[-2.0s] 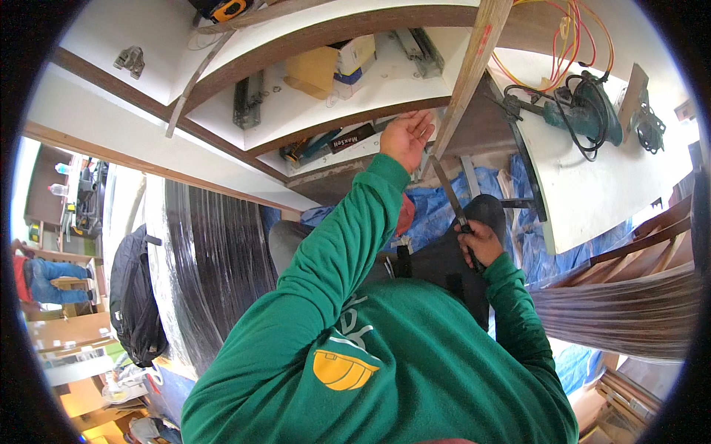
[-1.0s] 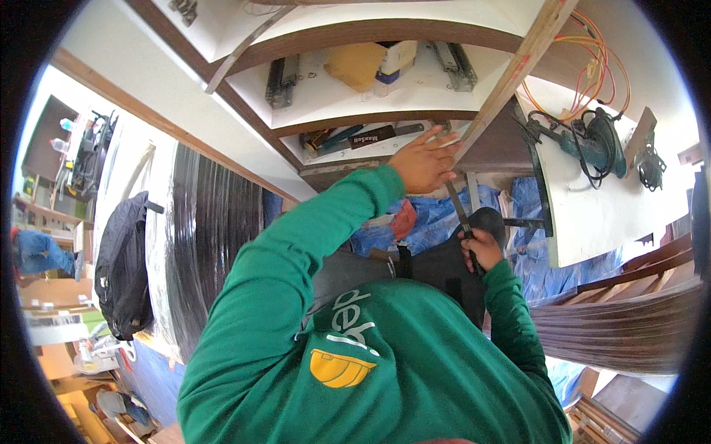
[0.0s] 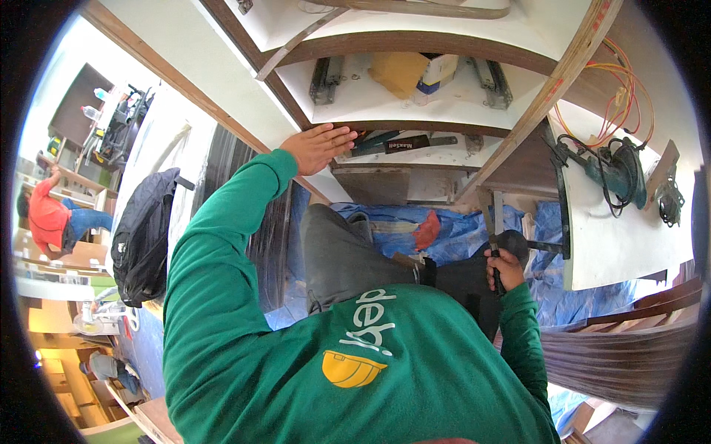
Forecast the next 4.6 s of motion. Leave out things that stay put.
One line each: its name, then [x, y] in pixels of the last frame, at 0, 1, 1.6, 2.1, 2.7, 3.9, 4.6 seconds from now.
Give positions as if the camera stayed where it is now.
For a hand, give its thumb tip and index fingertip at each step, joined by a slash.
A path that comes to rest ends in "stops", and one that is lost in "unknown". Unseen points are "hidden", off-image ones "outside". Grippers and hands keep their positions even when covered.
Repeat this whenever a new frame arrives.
flat metal file with black handle: [491, 240] [487, 237] [485, 231] [484, 232] [482, 239] [450, 245] [446, 235]
left hand: [331, 158]/[353, 140] [315, 204]/[323, 206] [340, 226]/[334, 220] [309, 219]/[295, 208] [353, 229]/[349, 223] [393, 226]/[405, 188] [396, 220]/[407, 192]
right hand: [491, 259]/[487, 254] [489, 249]/[484, 248] [487, 242]/[483, 246] [485, 245]/[483, 249] [480, 249]/[478, 255] [457, 271]/[453, 270] [455, 263]/[453, 263]

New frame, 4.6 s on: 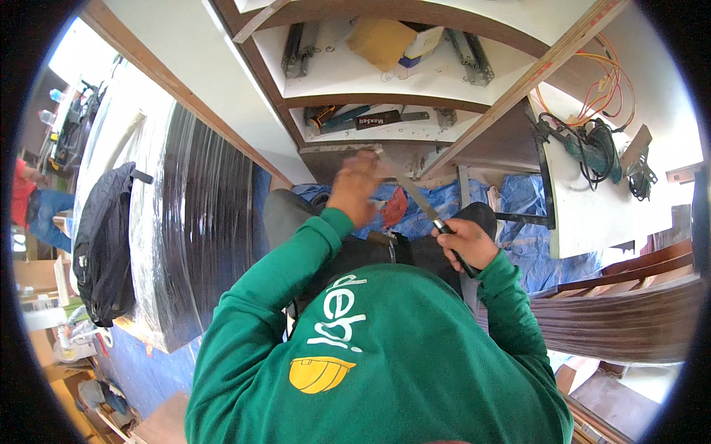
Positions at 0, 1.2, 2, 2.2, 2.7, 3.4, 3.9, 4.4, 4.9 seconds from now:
flat metal file with black handle: [429, 211] [472, 215] stops
left hand: [371, 198]/[383, 168] [398, 111]/[396, 105] [464, 114]/[460, 110] [450, 114]/[451, 111] [435, 113]/[438, 109] [444, 111]/[450, 111] [459, 115]/[465, 114] [458, 114]/[458, 112] [448, 116]/[448, 110]
right hand: [441, 239]/[438, 239] [474, 236]/[470, 238] stops

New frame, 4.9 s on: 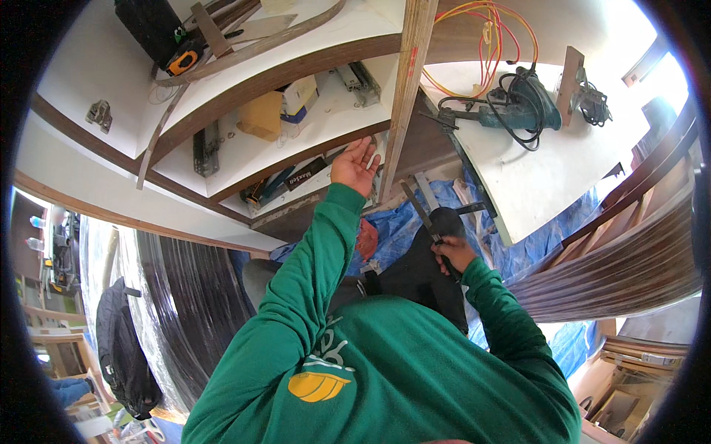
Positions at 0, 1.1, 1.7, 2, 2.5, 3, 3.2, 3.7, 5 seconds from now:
flat metal file with black handle: [428, 225] [428, 228] [426, 224] [427, 225] [427, 226] [426, 227] [428, 229] [405, 235] [416, 243]
left hand: [360, 146]/[360, 138] [359, 144]/[367, 142] [365, 140]/[372, 138] [375, 139]/[384, 134] [375, 143]/[383, 135] [339, 161]/[347, 160] [340, 200]/[340, 209] [382, 246]/[385, 223] [303, 278]/[298, 273]
right hand: [435, 247]/[434, 251] [435, 250]/[436, 256] [434, 246]/[435, 251] [435, 246]/[435, 251] [435, 246]/[435, 250] [434, 245]/[434, 250] [434, 242]/[434, 249] [411, 252]/[409, 255] [417, 260]/[422, 263]

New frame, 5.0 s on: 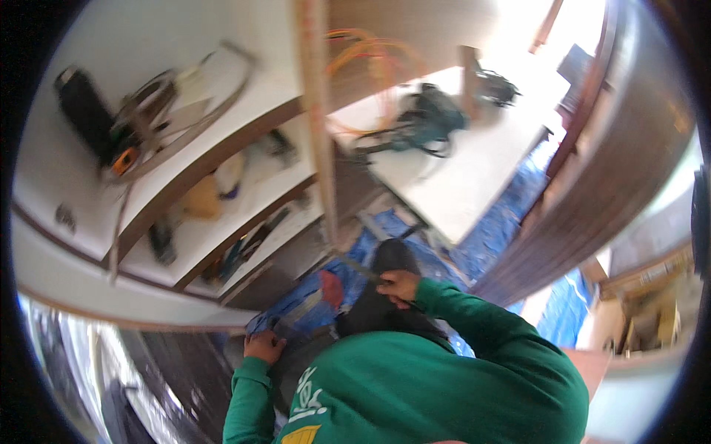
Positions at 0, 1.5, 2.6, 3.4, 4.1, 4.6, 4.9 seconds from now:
right hand: [379, 290]/[385, 292] [368, 276]/[377, 278] [378, 267]/[374, 267] stops

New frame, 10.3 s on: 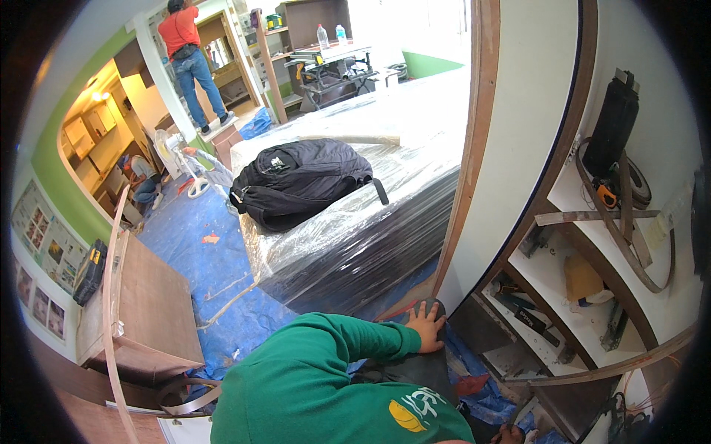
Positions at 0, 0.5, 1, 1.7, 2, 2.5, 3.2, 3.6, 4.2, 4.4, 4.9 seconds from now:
flat metal file with black handle: [514, 416] [514, 417] [514, 416] [514, 417] [524, 411] [526, 402] [556, 367] [562, 375] [558, 373] [556, 372] [554, 385]
right hand: [503, 425]/[500, 431] [503, 425]/[499, 431] [501, 426]/[500, 430] [503, 425]/[500, 430] [508, 418]/[510, 416] [521, 410]/[534, 396] [564, 358]/[575, 350] [575, 367]/[582, 365] [570, 365]/[577, 359] [567, 363]/[576, 356] [566, 376]/[580, 363]

